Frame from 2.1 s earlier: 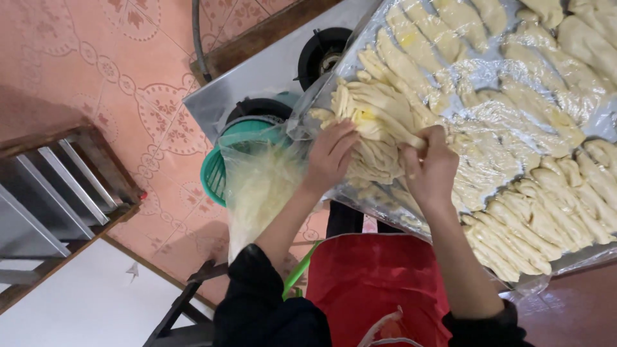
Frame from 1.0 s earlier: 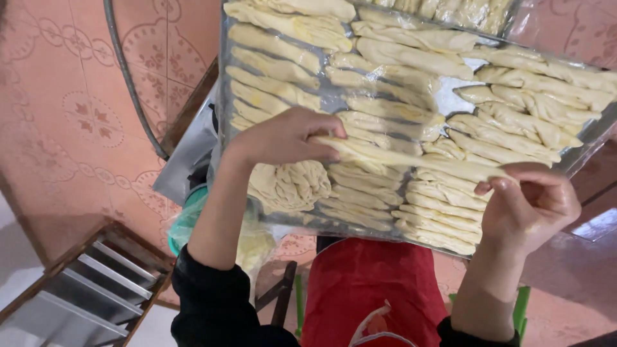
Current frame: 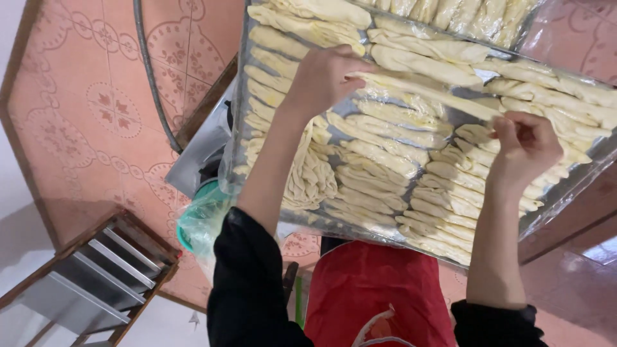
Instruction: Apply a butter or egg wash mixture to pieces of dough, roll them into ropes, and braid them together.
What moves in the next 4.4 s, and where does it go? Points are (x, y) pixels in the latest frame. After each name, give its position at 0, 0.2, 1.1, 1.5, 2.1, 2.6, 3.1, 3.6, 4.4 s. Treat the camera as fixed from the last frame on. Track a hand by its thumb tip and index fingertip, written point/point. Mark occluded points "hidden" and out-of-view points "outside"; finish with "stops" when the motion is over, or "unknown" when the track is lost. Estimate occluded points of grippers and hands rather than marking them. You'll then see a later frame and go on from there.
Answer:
dough strip: (429, 93) (421, 91) (407, 87) (407, 87) (407, 87) (407, 87) (407, 87) (407, 87) (430, 94)
dough strip: hidden hidden (310, 129) (304, 146) (370, 206) (427, 198) (400, 154) (397, 108) (404, 104)
left hand: (363, 91)/(366, 76) (365, 86)/(372, 69) (317, 145)/(301, 126) (302, 156)/(287, 157) (358, 200)/(360, 172) (393, 181)/(392, 173) (387, 149)/(396, 129) (352, 100)/(358, 91) (371, 78)/(375, 70)
right hand: (503, 124)/(508, 120) (493, 108)/(498, 106) (320, 168)/(321, 162) (317, 136)/(314, 132) (371, 221)/(380, 184) (439, 204)/(472, 186) (422, 173)/(432, 172) (452, 127)/(455, 126) (486, 114)/(489, 111)

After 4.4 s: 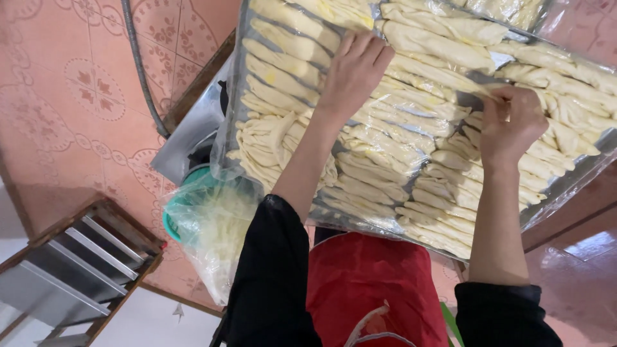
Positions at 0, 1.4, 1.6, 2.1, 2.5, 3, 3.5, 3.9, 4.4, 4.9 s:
dough strip: (439, 75) (426, 72) stops
dough strip: hidden (268, 137) (281, 140) (377, 172) (401, 110) (396, 116) stops
dough strip: hidden hidden hidden hidden hidden hidden (260, 146) (344, 167) (387, 127) (367, 127)
left hand: (376, 57)/(381, 49) (282, 150)/(265, 135) (294, 151)/(280, 146) (343, 179)/(341, 164) (364, 96)/(364, 88) (284, 130)/(295, 119) (279, 163)/(272, 154) (320, 154)/(316, 144) (331, 111)/(344, 105) (269, 141)/(276, 124)
right hand: (491, 102)/(495, 97) (366, 139)/(359, 132) (320, 155)/(317, 144) (414, 189)/(412, 173) (451, 132)/(453, 123) (412, 144)/(403, 134) (298, 164)/(296, 141) (397, 174)/(399, 168) (439, 142)/(439, 138) (366, 145)/(361, 135)

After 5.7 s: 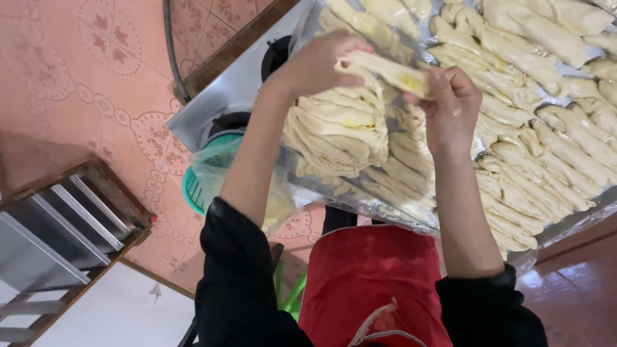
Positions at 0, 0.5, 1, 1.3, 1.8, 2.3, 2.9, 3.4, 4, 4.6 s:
dough strip: (386, 71) outside (398, 0) (412, 19) stops
dough strip: hidden hidden hidden hidden (347, 130) (328, 153) (396, 51) (396, 21) (374, 35) (374, 35)
right hand: (435, 74)/(431, 89) (443, 26)/(446, 7) (418, 19)/(414, 9) (389, 88)/(384, 80) (362, 141)/(363, 131) (336, 177)/(341, 175) (455, 85)/(453, 80) (428, 48)/(423, 41) (378, 114)/(376, 104) (366, 132)/(366, 119)

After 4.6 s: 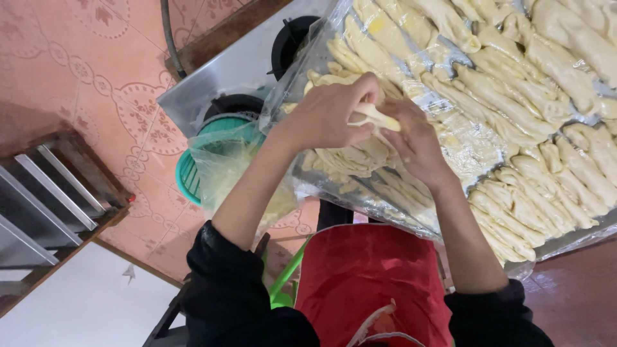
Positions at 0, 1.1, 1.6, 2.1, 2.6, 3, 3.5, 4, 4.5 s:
dough strip: (376, 116) (406, 91) (381, 102) (389, 60) (391, 52) stops
left hand: (369, 130)/(368, 102) (376, 108)/(377, 95) (358, 93)/(361, 80) (360, 38)/(372, 23) (388, 78)/(402, 65) (412, 85)/(410, 79) (348, 41)/(359, 14) (352, 80)/(368, 62) (369, 102)/(382, 80)
right hand: (386, 132)/(388, 119) (436, 77)/(432, 66) (399, 128)/(402, 109) (402, 101)/(405, 72) (421, 95)/(432, 79) (447, 69)/(455, 58) (433, 101)/(432, 90) (413, 88)/(419, 87) (392, 125)/(391, 128)

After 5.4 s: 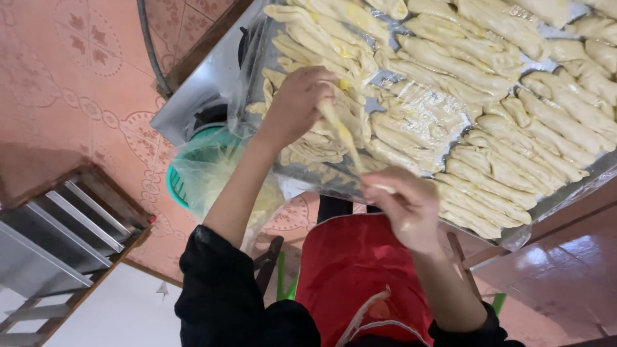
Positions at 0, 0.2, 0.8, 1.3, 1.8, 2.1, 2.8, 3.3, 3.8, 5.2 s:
dough strip: (343, 133) (282, 164) (341, 192) (432, 97) (410, 93) (423, 96) stops
dough strip: hidden hidden hidden hidden hidden hidden (280, 159) (419, 126) (417, 111) (417, 111)
left hand: (326, 110)/(328, 100) (288, 119)/(289, 124) (291, 176)/(278, 161) (378, 94)/(390, 81) (352, 86)/(363, 75) (300, 104)/(315, 96) (309, 139)/(296, 115) (387, 122)/(382, 104) (327, 100)/(339, 93) (341, 109)/(335, 104)
right hand: (371, 188)/(366, 180) (306, 233)/(297, 224) (424, 216)/(429, 213) (482, 128)/(487, 123) (470, 129)/(464, 125) (421, 125)/(421, 115) (274, 212)/(273, 211) (459, 152)/(460, 148) (448, 135)/(445, 128) (361, 129)/(362, 115)

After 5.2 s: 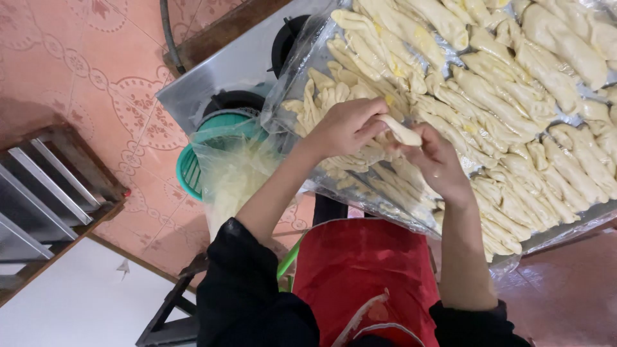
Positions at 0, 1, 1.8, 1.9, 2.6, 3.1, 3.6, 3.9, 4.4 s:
pile of dough strips: (337, 120) (337, 120) (337, 120) (337, 120) (337, 120) (349, 123) (345, 123) (350, 138) (338, 247)
dough strip: (399, 130) (368, 199) (416, 150) (427, 153) (436, 146) stops
left hand: (385, 125)/(379, 119) (363, 132)/(348, 125) (348, 112)/(348, 100) (375, 129)/(379, 117) (346, 112)/(360, 105) (345, 152)/(331, 150) (344, 152)/(337, 154) (314, 145)/(343, 140) (300, 244)/(317, 201)
right hand: (401, 148)/(405, 134) (395, 258)/(404, 240) (477, 204)/(494, 204) (478, 194)/(499, 194) (421, 173)/(432, 155) (368, 145)/(378, 138) (359, 150)/(361, 131) (356, 179)/(357, 142) (364, 275)/(361, 242)

